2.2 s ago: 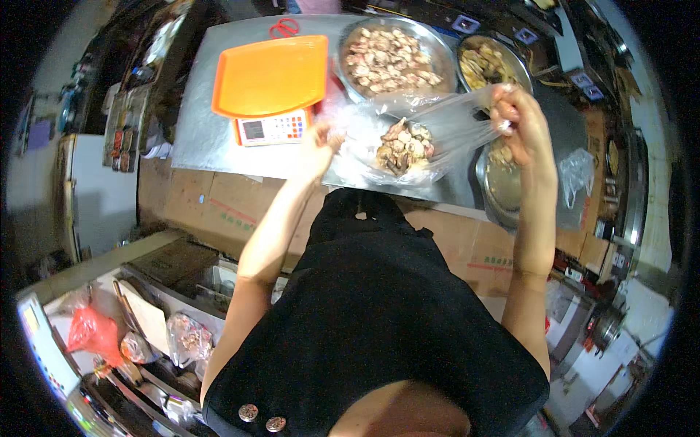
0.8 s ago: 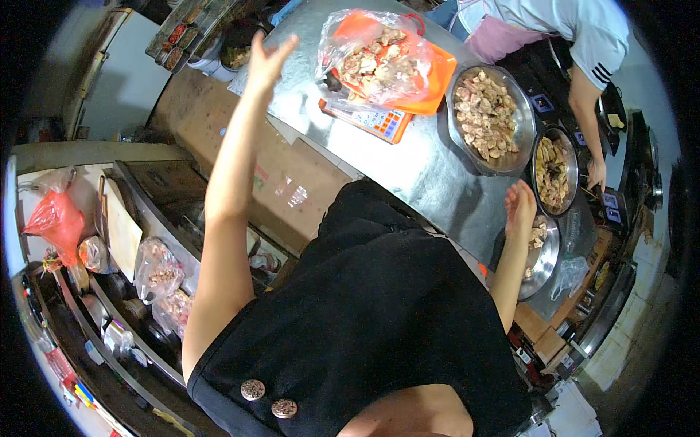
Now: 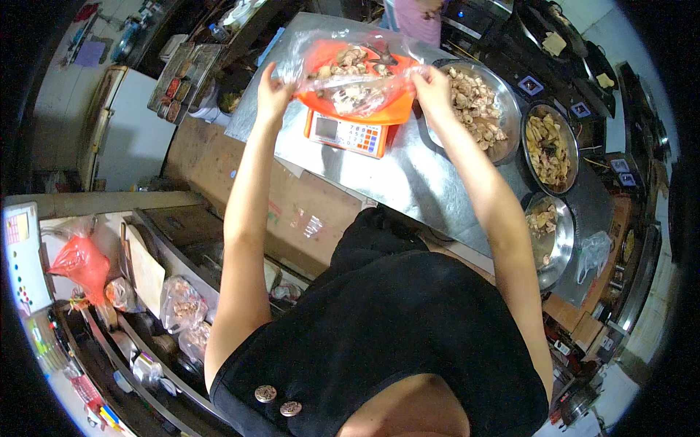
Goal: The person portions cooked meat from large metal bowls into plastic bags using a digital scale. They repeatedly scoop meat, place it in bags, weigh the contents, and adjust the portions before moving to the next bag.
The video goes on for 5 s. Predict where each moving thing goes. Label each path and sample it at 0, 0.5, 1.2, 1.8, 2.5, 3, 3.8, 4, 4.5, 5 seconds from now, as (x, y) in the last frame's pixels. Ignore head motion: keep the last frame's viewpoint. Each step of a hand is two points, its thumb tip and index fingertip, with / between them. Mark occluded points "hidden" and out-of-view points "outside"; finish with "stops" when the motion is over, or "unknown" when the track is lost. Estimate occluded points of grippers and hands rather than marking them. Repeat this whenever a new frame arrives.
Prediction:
small handful of meat pieces: (541, 221) (541, 221) (541, 221) (528, 225) (519, 232) (555, 211) (343, 68) hidden hidden hidden
left hand: (294, 81)/(273, 63) (327, 74)/(322, 38) (480, 216)/(491, 189) (495, 236)/(495, 216) (497, 237)/(491, 214) (461, 217)/(448, 190) (312, 216)/(299, 215) (306, 198)/(292, 197) (332, 196)/(314, 185) (393, 195)/(377, 173)
right hand: (412, 74)/(408, 72) (429, 115)/(435, 105) (534, 246)/(540, 243) (509, 217)/(520, 209) (512, 216)/(515, 211) (555, 197)/(551, 189) (365, 77)/(342, 64) (414, 54)/(400, 37) (548, 248)/(552, 246) (526, 222)/(528, 218)

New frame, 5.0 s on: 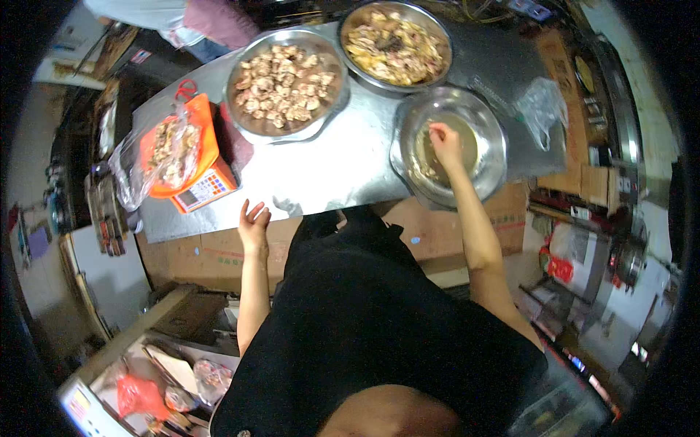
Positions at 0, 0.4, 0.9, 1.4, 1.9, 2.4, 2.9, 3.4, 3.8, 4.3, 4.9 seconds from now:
double handful of meat chunks: (282, 76) (282, 76) (280, 73) (288, 82) (280, 50) (238, 16) (229, 23) (172, 123) (181, 136) hidden hidden
left hand: (266, 209)/(248, 198) (283, 125)/(244, 101) (291, 96)/(249, 66) (294, 104)/(273, 65) (284, 70)/(264, 27) (248, 42)/outside (236, 46)/(206, 6) (176, 141)/(151, 109) (173, 164)/(162, 123) (145, 164)/(133, 143) (145, 167)/(119, 157)
right hand: (428, 133)/(429, 127) (312, 55)/(324, 50) (270, 54)/(289, 51) (277, 87)/(290, 73) (263, 54)/(267, 34) (221, 19)/(223, 4) (209, 28)/(214, 14) (161, 127)/(166, 109) (190, 132)/(178, 115) (177, 112)/(175, 103) (181, 101)/(177, 90)

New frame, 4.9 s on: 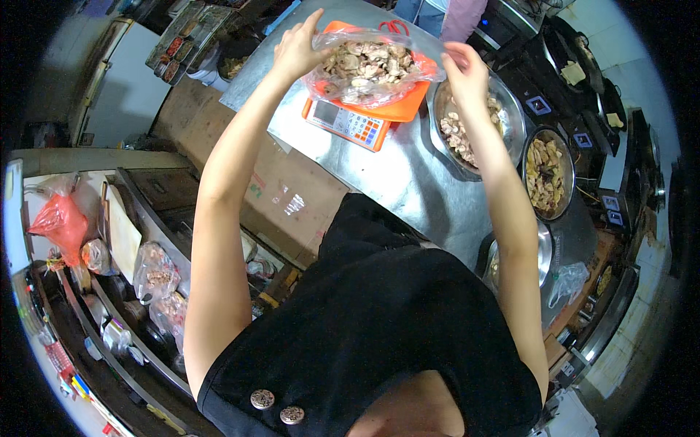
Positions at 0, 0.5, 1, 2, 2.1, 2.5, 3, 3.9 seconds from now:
clear plastic bag of meat: (370, 68) (358, 70) (359, 64) (368, 67) (385, 66) (321, 58) (158, 298) (183, 312)
left hand: (330, 49)/(319, 11) (243, 94)/(218, 82) (278, 59)/(259, 34) (407, 48)/(404, 28) (373, 5)/outside outside (87, 269)/(80, 266) (139, 306)/(132, 311)
right hand: (440, 58)/(444, 47) (395, 57)/(380, 47) (507, 102)/(509, 90) (522, 243)/(524, 237) (522, 246)/(523, 240) (533, 234)/(533, 226) (477, 172)/(475, 161) (416, 207)/(415, 200)

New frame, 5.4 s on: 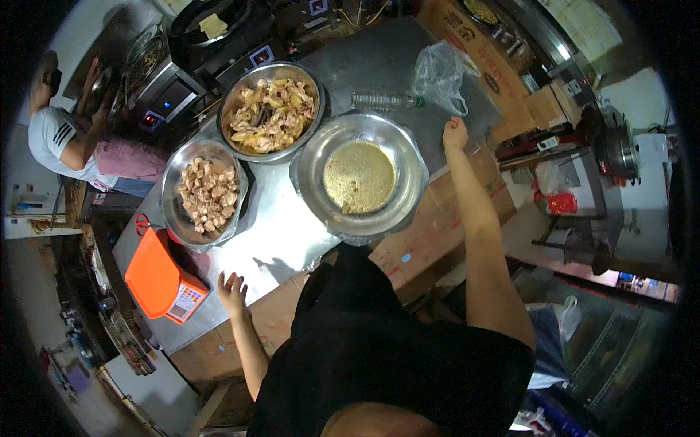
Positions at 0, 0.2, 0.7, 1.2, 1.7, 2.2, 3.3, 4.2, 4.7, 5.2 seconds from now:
empty clear plastic bag: (441, 74) (437, 74) (394, 58) (166, 228) (134, 294) (157, 279) (152, 285) (151, 300) stops
steel bowl with broth: (360, 176) (360, 176) (360, 176) (360, 176) (360, 176) (360, 176) (363, 176) (457, 134) (481, 126) (520, 144)
left hand: (236, 278)/(222, 273) (231, 298)/(217, 294) (274, 210)/(249, 190) (166, 261)/(138, 239) (114, 330)/(92, 312) (165, 297)/(152, 286) (149, 313)/(144, 305) (229, 246)/(218, 226) (340, 199)/(338, 173) (526, 212)/(547, 187)
right hand: (450, 124)/(454, 119) (455, 111)/(459, 108) (375, 72)/(365, 54) (179, 239)/(170, 240) (155, 258)/(140, 248) (172, 275)/(152, 259) (374, 215)/(374, 216) (466, 173)/(467, 176) (454, 159)/(448, 163) (517, 267)/(524, 263)

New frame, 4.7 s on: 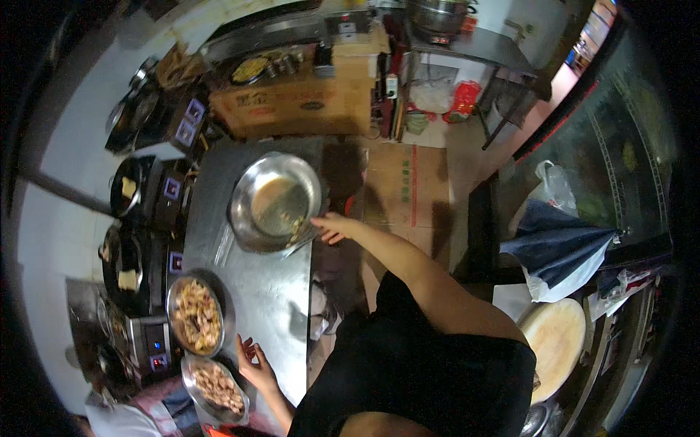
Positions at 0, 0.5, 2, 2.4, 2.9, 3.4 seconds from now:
steel bowl with broth: (277, 202) (307, 178) hidden hidden hidden hidden
white carrier bag of plastic bags: (556, 191) (556, 191) (556, 191) (556, 191) (564, 191) (568, 179)
left hand: (256, 345)/(238, 334) (396, 192)/(386, 152) (425, 78)/(427, 73) (502, 115)/(515, 111) (549, 180)/(571, 177) (553, 163)/(570, 159)
right hand: (314, 221)/(322, 222) (463, 215)/(468, 201) (483, 93)/(487, 93) (552, 216)/(567, 220) (536, 195)/(543, 194) (577, 221)/(580, 242)

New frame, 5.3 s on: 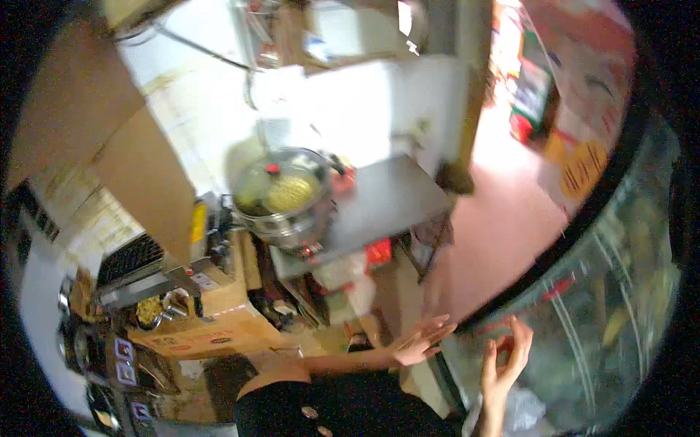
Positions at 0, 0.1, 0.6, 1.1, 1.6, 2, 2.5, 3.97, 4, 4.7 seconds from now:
thin clear plastic bag: hidden hidden hidden hidden hidden hidden hidden outside outside (482, 428)
white carrier bag of plastic bags: (521, 413) (521, 413) (521, 413) (521, 413) (521, 413) (521, 413) (521, 413) (514, 429) (517, 427) (539, 435)
left hand: (438, 346)/(456, 326) (408, 327)/(412, 304) (264, 274)/(246, 256) (237, 277)/(221, 264) (254, 260)/(240, 244) (242, 267)/(229, 254) (259, 272)/(251, 252) (499, 408)/(533, 394) (503, 406)/(537, 392) (467, 430)/(502, 432)
right hand: (491, 343)/(511, 320) (468, 288)/(477, 253) outside outside outside outside (218, 153)/(205, 145) outside outside (527, 429)/(538, 429)

